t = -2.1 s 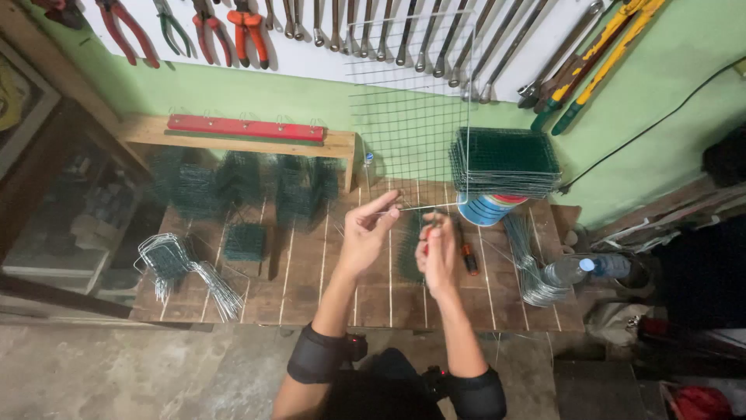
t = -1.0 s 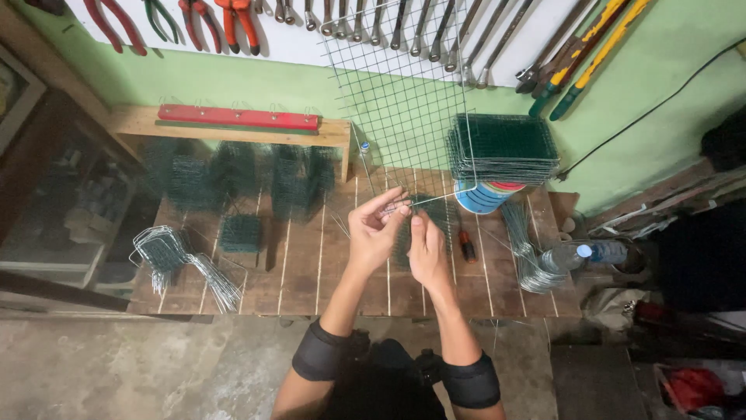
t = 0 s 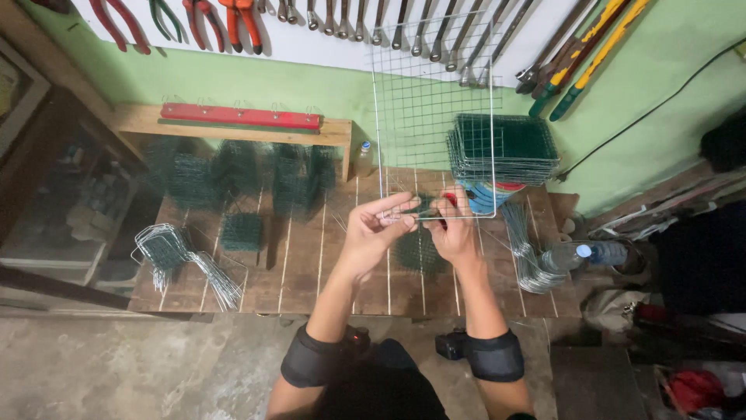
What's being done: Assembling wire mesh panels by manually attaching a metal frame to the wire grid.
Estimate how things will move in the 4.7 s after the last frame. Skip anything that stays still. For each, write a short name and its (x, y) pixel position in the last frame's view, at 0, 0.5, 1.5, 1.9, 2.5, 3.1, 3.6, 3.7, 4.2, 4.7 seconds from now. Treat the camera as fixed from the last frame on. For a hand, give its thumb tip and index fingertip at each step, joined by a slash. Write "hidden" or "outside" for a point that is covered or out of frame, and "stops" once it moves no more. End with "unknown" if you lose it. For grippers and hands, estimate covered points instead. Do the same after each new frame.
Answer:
wire mesh panel with metal frame: (436, 123) (420, 118) (398, 101) (412, 99) (417, 109) (438, 113) (406, 114) (406, 117) (406, 122) (414, 129)
red-handled needle-nose pliers: (446, 203) (437, 202) hidden hidden (438, 227) (476, 216) (468, 236) (465, 245) (446, 257) hidden
left hand: (410, 220)/(410, 194) (408, 218)/(406, 192) (408, 207)/(406, 192) (408, 205)/(407, 191) (392, 190)/(392, 173) (413, 198)/(411, 176) (395, 196)/(389, 179) (396, 198)/(390, 181) (405, 204)/(396, 184) (412, 215)/(404, 193)
right hand: (423, 214)/(434, 204) (419, 215)/(427, 207) (416, 208)/(411, 206) (417, 214)/(413, 210) (424, 223)/(426, 224) (474, 197)/(463, 194) (460, 247)/(465, 230) (459, 256)/(464, 243) (445, 261)/(448, 254) (439, 232)/(445, 228)

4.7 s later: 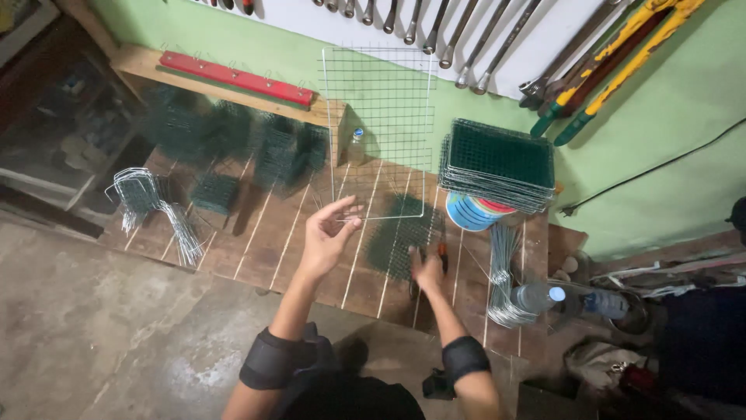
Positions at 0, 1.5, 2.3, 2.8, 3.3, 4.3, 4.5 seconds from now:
wire mesh panel with metal frame: (378, 133) (466, 154) (465, 144) (472, 143) (458, 142) (443, 149) (466, 139)
left hand: (358, 222)/(355, 198) (408, 247)/(409, 218) (408, 229)/(403, 207) (398, 226)/(399, 201) (412, 237)/(410, 204) (413, 229)/(416, 213) (417, 230)/(422, 219)
right hand: (411, 248)/(421, 244) (458, 238)/(476, 217) (452, 233)/(471, 216) (453, 233)/(473, 216) (447, 231)/(467, 214) (426, 238)/(462, 212) (432, 234)/(465, 215)

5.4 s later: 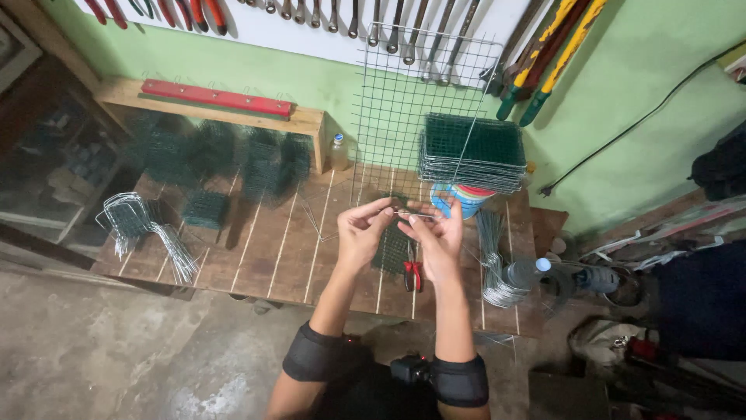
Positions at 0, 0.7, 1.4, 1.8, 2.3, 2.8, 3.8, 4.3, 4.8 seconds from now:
wire mesh panel with metal frame: (420, 123) (396, 131) (349, 95) (352, 96) (355, 100) (354, 112) (368, 111) (392, 146) (397, 153)
left hand: (390, 212)/(392, 199) (386, 214)/(382, 194) (344, 193)/(339, 172) (340, 194)/(335, 169) (341, 197)/(335, 173) (344, 203)/(337, 174) (335, 204)/(331, 176) (318, 192)/(320, 165) (328, 207)/(329, 179)
right hand: (412, 218)/(443, 189) (396, 231)/(398, 219) (366, 201)/(401, 165) (365, 200)/(378, 180) (365, 202)/(372, 190) (369, 203)/(376, 192) (353, 206)/(363, 188) (389, 195)/(402, 174) (387, 197)/(415, 175)

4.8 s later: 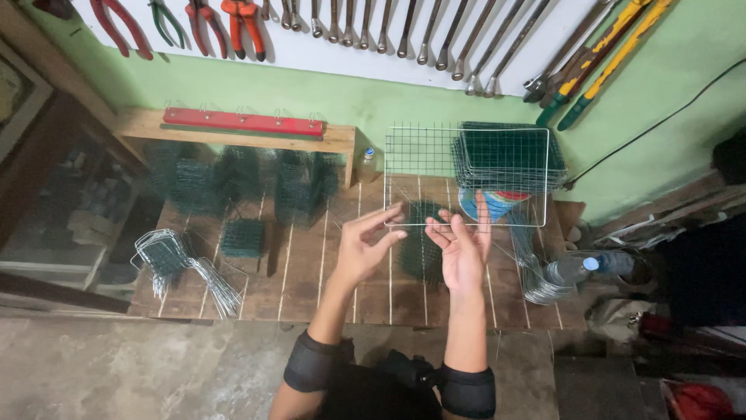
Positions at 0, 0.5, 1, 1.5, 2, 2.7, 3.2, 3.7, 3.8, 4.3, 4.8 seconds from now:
wire mesh panel with metal frame: (466, 175) (467, 177) (463, 177) (465, 178) (446, 168) (428, 172) (420, 169) (432, 175) (434, 173) (432, 180) (418, 172)
left hand: (401, 235)/(398, 206) (387, 216)/(386, 207) (397, 225)/(386, 203) (395, 214)/(370, 186) (365, 202)/(365, 190) (399, 231)/(388, 196) (383, 219)/(374, 202) (391, 221)/(382, 205) (392, 220)/(383, 205) (403, 223)/(399, 200) (386, 215)/(390, 206)
right hand: (457, 218)/(478, 193) (446, 220)/(471, 194) (442, 221)/(465, 196) (437, 222)/(461, 196) (449, 219)/(456, 195) (444, 221)/(457, 203) (430, 224)/(449, 200) (411, 227)/(446, 200) (412, 228)/(452, 201) (418, 224)/(445, 212) (456, 220)/(466, 201)

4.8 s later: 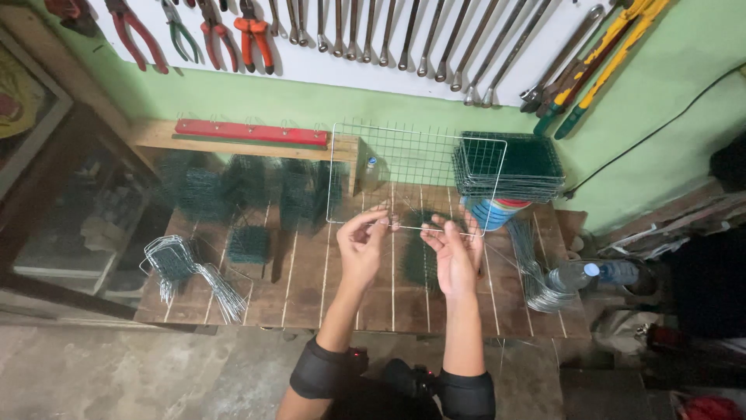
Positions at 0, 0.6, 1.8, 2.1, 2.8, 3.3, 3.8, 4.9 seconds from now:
wire mesh panel with metal frame: (414, 178) (413, 180) (449, 184) (457, 183) (436, 179) (433, 184) (431, 182) (430, 171)
left hand: (383, 220)/(387, 211) (426, 240)/(415, 202) (459, 232)/(454, 220) (467, 238)/(461, 216) (461, 237)/(462, 214) (472, 241)/(471, 220) (480, 243)/(475, 215) (477, 242)/(470, 207)
right hand: (451, 225)/(461, 207) (456, 223)/(465, 203) (476, 236)/(502, 217) (473, 234)/(499, 222) (475, 256)/(484, 240) (488, 252)/(514, 226) (489, 234)/(519, 214) (481, 239)/(504, 216)

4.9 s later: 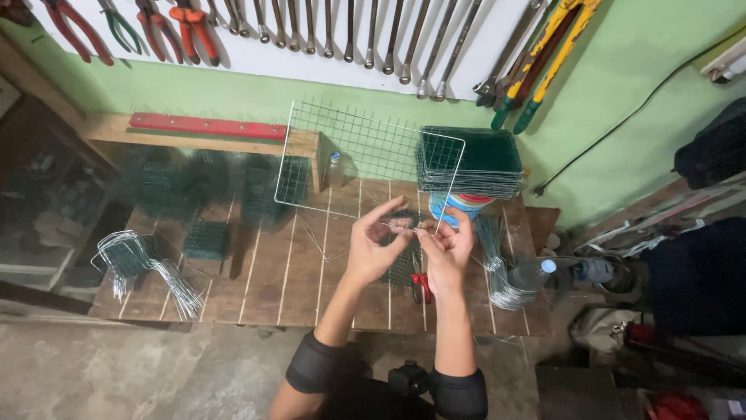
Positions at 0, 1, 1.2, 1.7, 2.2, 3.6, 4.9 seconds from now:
wire mesh panel with metal frame: (366, 163) (361, 167) (368, 164) (412, 165) (420, 137) (395, 116) (407, 116)
left hand: (410, 234)/(403, 199) (399, 227)/(400, 204) (406, 230)/(408, 205) (385, 240)/(405, 212) (364, 226)/(365, 196) (327, 204)/(324, 201) (344, 209)/(338, 201)
right hand: (420, 232)/(445, 209) (425, 232)/(438, 214) (423, 231)/(440, 222) (445, 235)/(457, 198) (433, 211)/(437, 193) (391, 207)/(404, 191) (400, 207)/(412, 192)

